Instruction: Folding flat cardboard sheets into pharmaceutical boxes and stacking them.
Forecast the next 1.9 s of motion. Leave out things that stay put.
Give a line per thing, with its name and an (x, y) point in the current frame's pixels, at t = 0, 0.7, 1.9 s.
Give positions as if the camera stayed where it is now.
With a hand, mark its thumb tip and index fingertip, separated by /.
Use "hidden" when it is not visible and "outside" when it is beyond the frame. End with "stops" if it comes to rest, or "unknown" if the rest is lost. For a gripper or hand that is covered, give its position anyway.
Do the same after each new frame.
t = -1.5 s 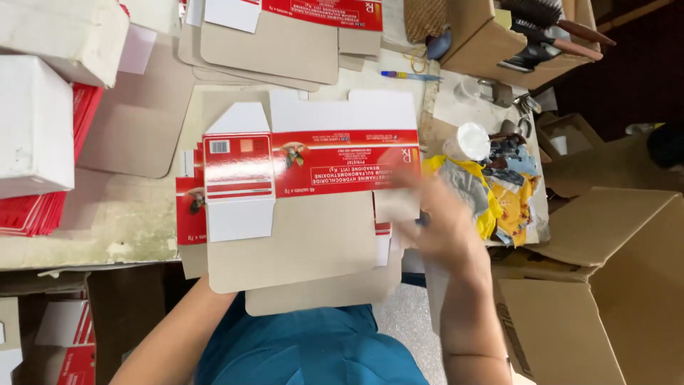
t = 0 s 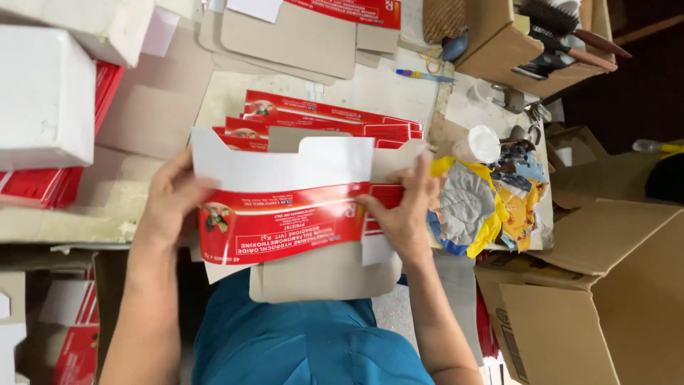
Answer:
red and white cardboard box blank: (299, 217) (306, 214) (326, 206)
left hand: (166, 164)/(213, 158) (234, 186)/(200, 124) (311, 230)/(266, 170)
right hand: (362, 197)/(428, 151) (373, 204)/(432, 163) (466, 171)/(476, 145)

